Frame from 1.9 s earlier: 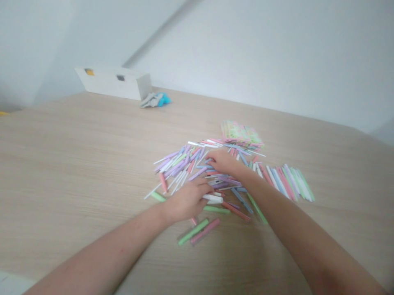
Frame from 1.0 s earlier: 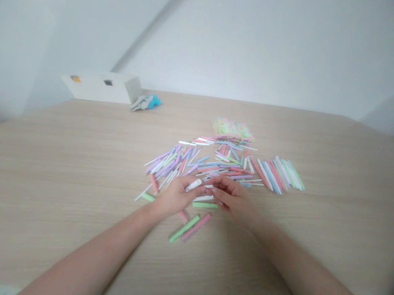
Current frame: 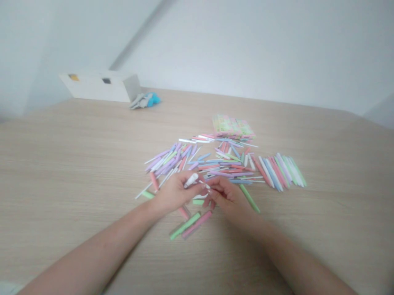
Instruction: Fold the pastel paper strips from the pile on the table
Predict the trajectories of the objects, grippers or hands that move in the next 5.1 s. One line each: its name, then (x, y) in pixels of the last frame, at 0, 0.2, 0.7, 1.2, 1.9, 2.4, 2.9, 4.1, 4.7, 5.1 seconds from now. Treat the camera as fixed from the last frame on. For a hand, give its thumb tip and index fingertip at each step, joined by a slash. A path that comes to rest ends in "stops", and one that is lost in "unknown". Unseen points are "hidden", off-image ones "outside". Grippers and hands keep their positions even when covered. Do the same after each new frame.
white pen barrel: (191, 180) (192, 180) (194, 182) (195, 183) (189, 175) (190, 177) (193, 178) (195, 181) (198, 179) (203, 185)
small white pen plunger: (206, 186) (205, 185) (209, 182) (209, 187) (208, 188) (208, 188) (206, 193) (210, 185) (220, 177) (215, 183)
right hand: (208, 191)/(205, 190) (211, 187)/(208, 184) (215, 185)/(213, 183) (212, 189)/(207, 186) (212, 187)/(206, 186) (209, 190)/(205, 192) (207, 194)/(203, 193) (212, 185)/(207, 182) (221, 178)/(219, 177) (217, 182)/(216, 181)

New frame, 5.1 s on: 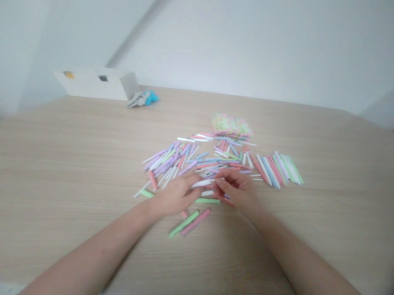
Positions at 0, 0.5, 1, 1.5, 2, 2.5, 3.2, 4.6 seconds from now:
white pen barrel: (202, 184) (203, 182) (202, 183) (202, 182) (202, 182) (197, 174) (194, 169) (198, 175)
left hand: (201, 187)/(206, 187) (200, 184)/(209, 181) (201, 184)/(210, 181) (200, 184)/(205, 186) (201, 184)/(206, 187) (195, 175)/(201, 175) (192, 171)/(197, 170) (195, 177)/(203, 176)
right hand: (216, 180)/(215, 179) (213, 180)/(214, 180) (216, 182)/(209, 180) (216, 180)/(216, 180) (211, 182)/(213, 185) (226, 164)/(222, 163) (223, 165)/(220, 168) (220, 171)/(219, 175)

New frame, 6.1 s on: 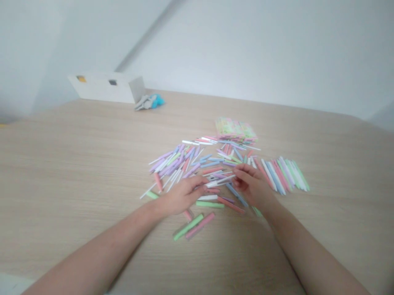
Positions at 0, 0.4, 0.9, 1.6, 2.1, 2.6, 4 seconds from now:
white pen barrel: (210, 185) (206, 189) (209, 194) (216, 203) (217, 204) (216, 203) (214, 200)
thin white pen refill: (226, 179) (217, 185) (218, 190) (223, 202) (223, 203) (222, 203) (221, 200)
left hand: (209, 187)/(213, 189) (208, 191)/(211, 192) (211, 197)/(213, 196) (214, 208)/(210, 209) (214, 208)/(213, 211) (213, 209)/(210, 211) (210, 205)/(209, 208)
right hand: (235, 170)/(236, 172) (223, 181)/(224, 186) (229, 169)/(223, 177) (183, 166)/(176, 169) (190, 158)/(181, 160) (216, 147)/(210, 147) (212, 151)/(210, 153)

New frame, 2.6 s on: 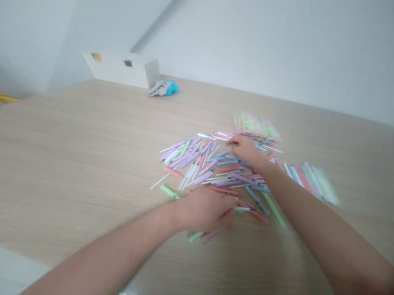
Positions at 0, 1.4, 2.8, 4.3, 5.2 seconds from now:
white pen barrel: (236, 208) (234, 204) (228, 193) (226, 191) (216, 175)
thin white pen refill: (244, 209) (242, 205) (236, 193) (234, 192) (224, 171)
left hand: (234, 214)/(229, 216) (230, 209)/(227, 211) (225, 197)/(225, 200) (224, 196)/(222, 199) (219, 177)/(217, 183)
right hand: (234, 145)/(226, 144) (229, 149)/(228, 150) (255, 194)/(251, 194) (245, 197)/(238, 187) (233, 200)/(225, 194)

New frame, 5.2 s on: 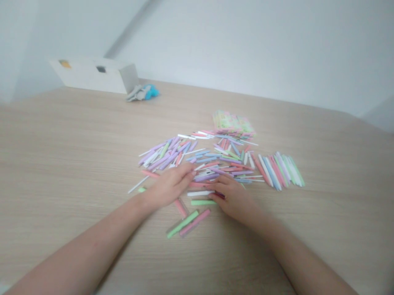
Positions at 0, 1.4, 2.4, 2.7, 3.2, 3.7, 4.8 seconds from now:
white pen barrel: (192, 171) (191, 166) (199, 178) (200, 179) (200, 179) (202, 179) (199, 187)
thin white pen refill: (199, 167) (196, 162) (205, 176) (206, 177) (206, 177) (209, 178) hidden
white tapered pen grip: hidden hidden (219, 150) (215, 147) (219, 146) (239, 170) (219, 186)
left hand: (194, 173)/(194, 179) (191, 169)/(191, 175) (197, 181)/(196, 187) (198, 181)/(196, 188) (198, 181)/(195, 188) (201, 183)/(198, 190) (202, 190)/(205, 185)
right hand: (211, 194)/(204, 189) (218, 186)/(208, 179) (228, 150)/(225, 152) (221, 151)/(222, 151) (222, 149)/(223, 151) (231, 172)/(231, 170) (215, 190)/(213, 187)

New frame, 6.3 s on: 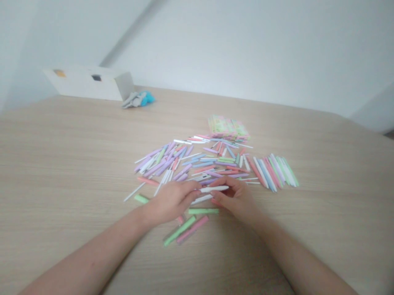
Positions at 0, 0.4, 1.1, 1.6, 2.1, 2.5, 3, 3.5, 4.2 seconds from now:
white pen barrel: (198, 191) (198, 191) (197, 185) (197, 184) (196, 183) (195, 181) (194, 183) (194, 183) (192, 174)
white tapered pen grip: (216, 188) (216, 188) (236, 174) (232, 178) (232, 185) (231, 201) (242, 216) (243, 214) (221, 171)
left hand: (198, 192)/(200, 194) (197, 192)/(198, 196) (194, 186)/(193, 194) (195, 187)/(196, 194) (193, 184)/(192, 192) (192, 184)/(191, 191) (193, 185)/(192, 192) (193, 186)/(191, 193) (189, 178)/(188, 185)
right hand: (211, 193)/(212, 189) (211, 191)/(212, 190) (234, 177)/(233, 173) (230, 176)/(229, 177) (231, 172)/(224, 181) (232, 204)/(226, 194) (243, 212)/(236, 211) (241, 211)/(235, 208) (226, 177)/(220, 170)

